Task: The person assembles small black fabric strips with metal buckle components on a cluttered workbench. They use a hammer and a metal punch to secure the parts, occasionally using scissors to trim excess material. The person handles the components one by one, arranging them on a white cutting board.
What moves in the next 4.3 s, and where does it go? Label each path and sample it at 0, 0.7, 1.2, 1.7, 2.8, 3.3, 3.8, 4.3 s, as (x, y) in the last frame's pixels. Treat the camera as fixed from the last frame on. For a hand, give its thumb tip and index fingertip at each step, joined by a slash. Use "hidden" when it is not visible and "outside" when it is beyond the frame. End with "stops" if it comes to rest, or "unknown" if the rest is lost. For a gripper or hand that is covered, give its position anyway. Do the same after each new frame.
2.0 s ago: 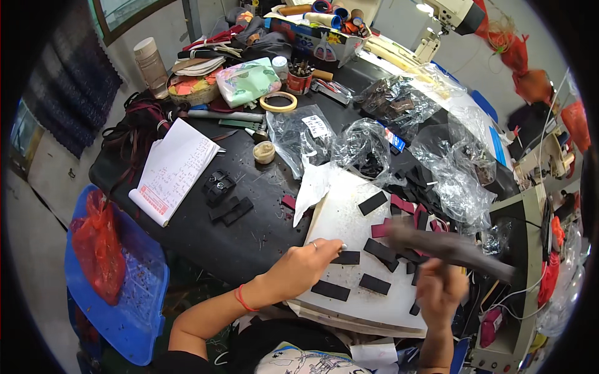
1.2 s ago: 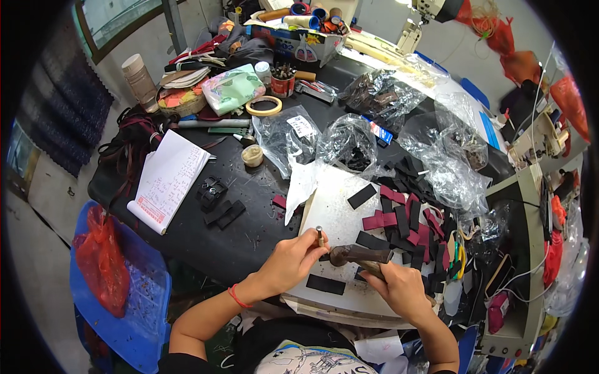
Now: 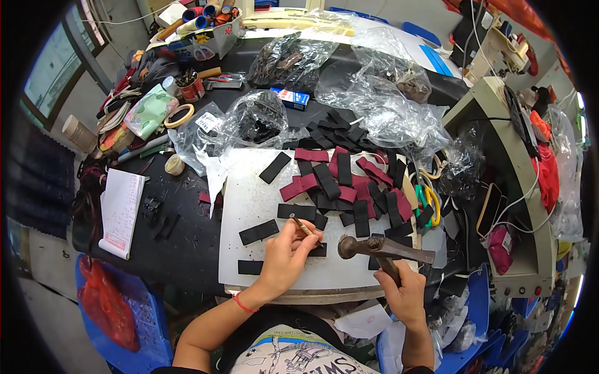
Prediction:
hammer: (384, 254) (394, 236) (399, 235) (368, 246) (356, 224) (343, 255) (455, 251) (353, 236)
metal punch: (302, 226) (319, 224) (326, 237) (273, 205) (289, 221) (286, 227) (313, 251) (304, 197)
left hand: (313, 236)/(313, 230) (324, 241)/(319, 233) (326, 250)/(324, 243) (288, 218)/(286, 205) (293, 240)/(291, 230) (292, 241)/(289, 235) (298, 260)/(303, 245) (299, 215)/(297, 203)
right hand: (377, 274)/(383, 267) (380, 259)/(394, 247) (397, 257)/(404, 248) (362, 265)/(382, 260) (351, 251)/(375, 248) (345, 273)/(364, 268) (406, 269)/(409, 262) (351, 254)/(368, 251)

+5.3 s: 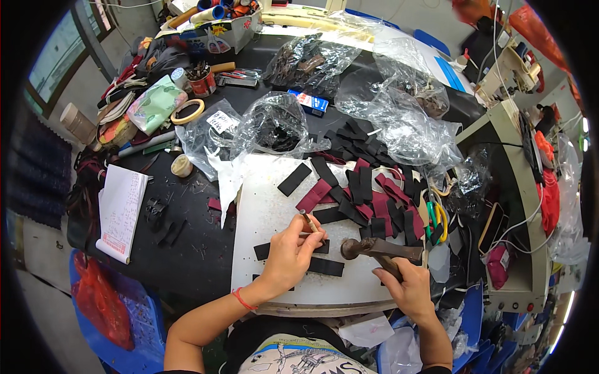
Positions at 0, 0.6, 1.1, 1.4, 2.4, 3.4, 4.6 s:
hammer: (382, 254) (393, 247) (396, 251) (367, 245) (390, 236) (416, 227) (397, 248)
metal punch: (310, 223) (317, 219) (333, 242) (294, 206) (306, 238) (300, 227) (331, 212)
black fabric strip: (329, 215) (329, 215) (329, 215) (329, 215) (329, 215) (329, 215) (340, 236)
left hand: (319, 233)/(317, 228) (322, 231)/(318, 225) (328, 251)/(331, 242) (303, 219)/(299, 213) (299, 245)/(303, 233) (297, 243)/(297, 235) (338, 223)/(338, 214)
right hand: (378, 274)/(385, 267) (385, 269)/(394, 257) (391, 267)/(397, 258) (361, 264)/(382, 260) (373, 262)/(382, 257) (402, 251)/(402, 250) (390, 265)/(398, 255)

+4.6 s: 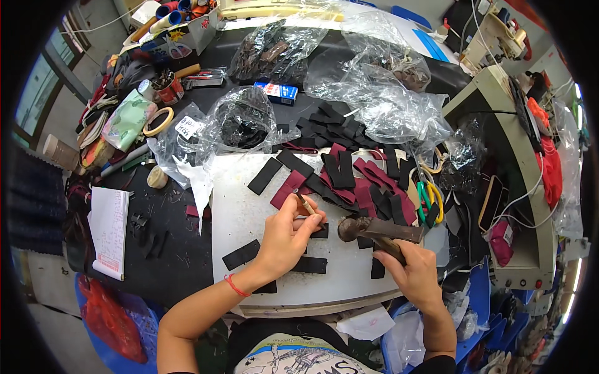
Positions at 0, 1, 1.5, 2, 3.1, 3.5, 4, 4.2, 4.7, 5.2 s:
hammer: (384, 237) (394, 225) (387, 212) (339, 232) (359, 226) (358, 231) (348, 234) (353, 232) (321, 224) (409, 184)
metal punch: (307, 206) (317, 206) (328, 201) (277, 199) (281, 201) (287, 190) (293, 178) (262, 192) (253, 189) (281, 203)
black fabric strip: (318, 231) (288, 234) stops
maroon fabric strip: (287, 189) (287, 189) (287, 189) (287, 189) (287, 189) (287, 189) (293, 189) (260, 217) (259, 219) (235, 222)
left hand: (316, 216)/(315, 207) (322, 219)/(318, 213) (327, 218)/(323, 208) (287, 211)/(287, 198) (289, 214)/(286, 208) (297, 233)/(299, 223) (293, 202)/(281, 184) (259, 212)/(256, 193) (263, 199)/(263, 191) (276, 215)/(275, 205)
right hand: (378, 256)/(386, 245) (390, 247)/(400, 239) (378, 240)/(398, 235) (339, 253)/(363, 248) (355, 250)/(367, 240) (360, 241)/(373, 229) (349, 255)/(363, 249) (350, 252)/(361, 244) (323, 242)/(339, 235) (358, 221)/(364, 210)

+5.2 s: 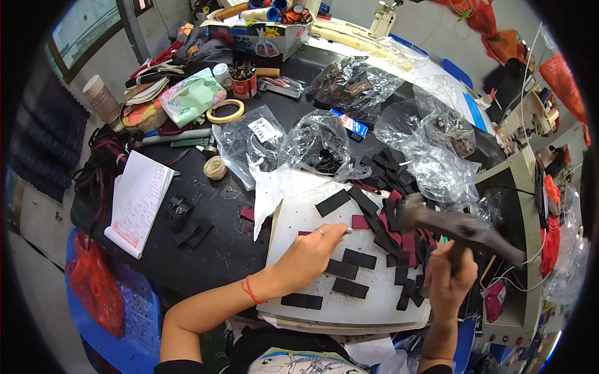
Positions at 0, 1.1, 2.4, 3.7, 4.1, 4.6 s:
hammer: (459, 239) (378, 244) (347, 241) (422, 266) (454, 275) (453, 279)
metal punch: (346, 231) (303, 195) (288, 208) (323, 220) (307, 225) (307, 252)
maroon fabric strip: (307, 235) (307, 235) (307, 235) (329, 243) (319, 238) (312, 265)
left hand: (339, 240)/(341, 231) (315, 212)/(313, 200) (297, 225)/(294, 214) (328, 232)/(327, 223) (303, 245)/(301, 229) (298, 274)/(298, 258)
right hand: (416, 260)/(421, 252) (371, 263)/(393, 259) (349, 260)/(370, 257) (414, 281)/(423, 275) (447, 284)/(453, 281) (329, 288)/(340, 259)

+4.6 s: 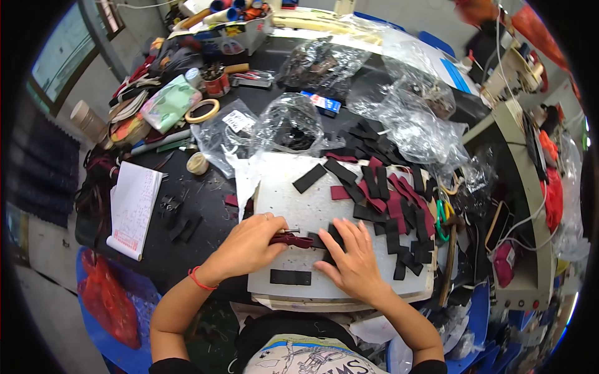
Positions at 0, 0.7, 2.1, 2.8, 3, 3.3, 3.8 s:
maroon fabric strip: (292, 240) (185, 218) (181, 213) stops
black fabric strip: (309, 178) (309, 178) (309, 178) (309, 178) (309, 178) (309, 178) (307, 196)
bunch of black fabric strips: (370, 142) (370, 142) (350, 148) (355, 190) (351, 185) stops
black fabric strip: hidden hidden hidden (308, 229) (316, 227) (314, 265) (308, 263)
black fabric strip: hidden hidden hidden (324, 209) (324, 209) (322, 211) (311, 245)
left hand: (283, 253)/(282, 237) (191, 230)/(182, 212) (338, 166)/(327, 144) (308, 244)/(308, 193) (309, 233)/(313, 211) (300, 266)/(309, 251) (294, 207)/(299, 196)
right hand: (318, 265)/(324, 233) (226, 238)/(225, 218) (352, 168)/(344, 141) (354, 236)/(365, 190) (340, 251)/(348, 217) (336, 234)/(342, 212) (341, 222)/(331, 204)

